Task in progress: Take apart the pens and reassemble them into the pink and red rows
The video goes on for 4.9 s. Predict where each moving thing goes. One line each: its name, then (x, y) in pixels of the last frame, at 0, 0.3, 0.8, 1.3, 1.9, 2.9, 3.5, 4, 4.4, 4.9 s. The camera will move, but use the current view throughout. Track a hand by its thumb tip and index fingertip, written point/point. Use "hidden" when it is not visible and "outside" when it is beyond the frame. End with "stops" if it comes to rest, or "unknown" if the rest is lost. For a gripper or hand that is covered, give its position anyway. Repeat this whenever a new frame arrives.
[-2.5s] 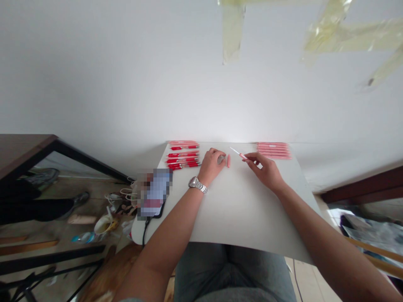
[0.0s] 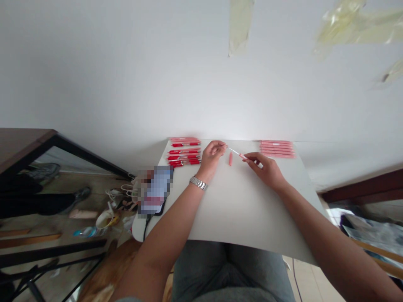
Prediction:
pink pen tip section: (230, 159) (230, 159) (230, 159) (230, 159) (230, 159) (230, 159) (230, 161) (227, 154) (224, 149) (223, 148)
left hand: (226, 146)/(224, 146) (228, 148)/(225, 147) (230, 150)/(227, 149) (233, 152)/(231, 152) (233, 152)/(232, 151) (232, 154)/(234, 154) (234, 160)/(236, 159) (229, 159)/(232, 158) (228, 151)/(228, 148) (224, 143)/(220, 141)

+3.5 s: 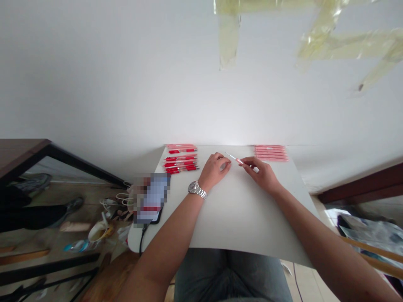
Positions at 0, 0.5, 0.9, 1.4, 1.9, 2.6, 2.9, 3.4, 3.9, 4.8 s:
pink pen tip section: (225, 166) (222, 160) (220, 155) (219, 154) (218, 152) (219, 152) (221, 153) (223, 154) (226, 155) (228, 156)
left hand: (230, 165)/(232, 164) (225, 164)/(228, 163) (224, 156)/(223, 154) (219, 149)/(216, 147) (216, 148)/(210, 148) (217, 148)/(212, 148) (220, 150)/(215, 149) (221, 151)/(216, 150) (229, 156)/(224, 154) (229, 157)/(225, 155)

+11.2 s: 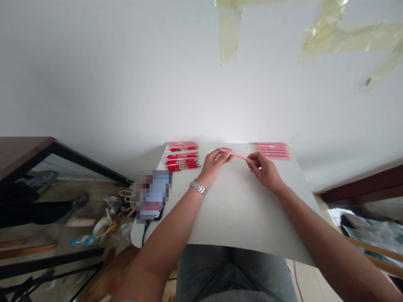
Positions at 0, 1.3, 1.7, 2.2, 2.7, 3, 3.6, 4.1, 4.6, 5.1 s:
pink pen barrel with white refill: (243, 158) (245, 154) (247, 153) (248, 157) (255, 166) (254, 167) (254, 167) (255, 166) (259, 160) (270, 149)
pink pen tip section: (225, 151) (228, 151) (231, 153) (232, 165) (253, 182) (251, 183) (251, 183) (253, 182) (253, 176) hidden
left hand: (230, 153)/(232, 152) (227, 152)/(225, 151) (230, 154)/(228, 153) (218, 146)/(220, 149) (221, 148)/(222, 151) (221, 148)/(222, 151) (221, 148)/(222, 151) (221, 148)/(222, 152) (228, 151)/(227, 155) (227, 151)/(227, 155)
right hand: (248, 161)/(249, 161) (253, 156)/(254, 152) (257, 153)/(258, 151) (259, 153)/(259, 149) (257, 153)/(259, 151) (257, 154)/(257, 150) (257, 154)/(257, 151) (258, 153)/(257, 149) (264, 151)/(264, 144) (270, 148)/(267, 142)

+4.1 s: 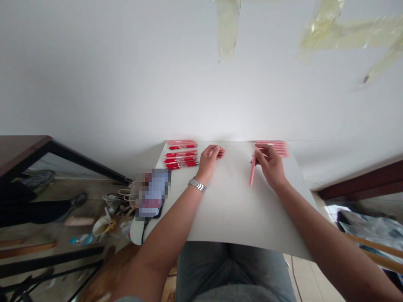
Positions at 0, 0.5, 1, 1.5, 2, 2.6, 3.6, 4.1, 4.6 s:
pink pen barrel with white refill: (253, 164) (258, 158) (268, 146) (270, 149) (266, 155) (268, 160) (267, 158) (271, 158) (271, 158)
pink pen tip section: (251, 180) (252, 173) hidden hidden hidden hidden hidden hidden (285, 158)
left hand: (220, 146)/(221, 150) (226, 149)/(226, 153) (226, 149)/(226, 153) (226, 149)/(226, 153) (226, 149)/(226, 153) (226, 149)/(226, 153) (226, 149)/(226, 153) stops
right hand: (256, 151)/(256, 147) (263, 149)/(262, 142) (269, 146)/(266, 140) (268, 150)/(264, 146) (267, 156)/(264, 154) (267, 160)/(264, 160) (268, 158)/(265, 157) (263, 157)/(262, 157) (244, 162)/(249, 166)

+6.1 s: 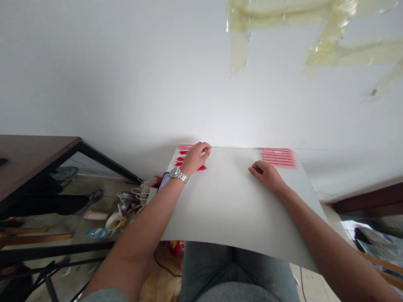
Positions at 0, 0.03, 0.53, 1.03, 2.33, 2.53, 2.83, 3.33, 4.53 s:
pink pen: (188, 148) (188, 148) (188, 148) (188, 148) (192, 147) (192, 147) (193, 145) (193, 144) (197, 140)
left hand: (211, 151)/(212, 150) (208, 150)/(210, 149) (194, 170)/(200, 159) (195, 167)/(201, 157) (181, 147)/(181, 147) (181, 146)/(181, 145) (181, 144)/(181, 142) (183, 144)/(181, 142) (185, 136)/(183, 136)

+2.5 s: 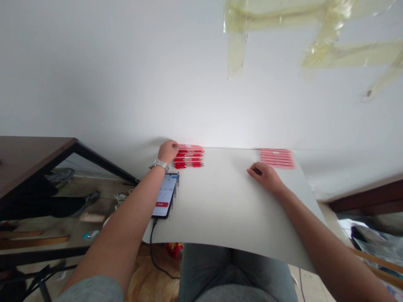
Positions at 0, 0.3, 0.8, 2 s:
pink pen: (190, 148) (190, 146) (191, 145) (194, 141)
left hand: (179, 147)/(179, 146) (178, 145)/(178, 143) (181, 145)/(179, 143) (183, 137)/(181, 137)

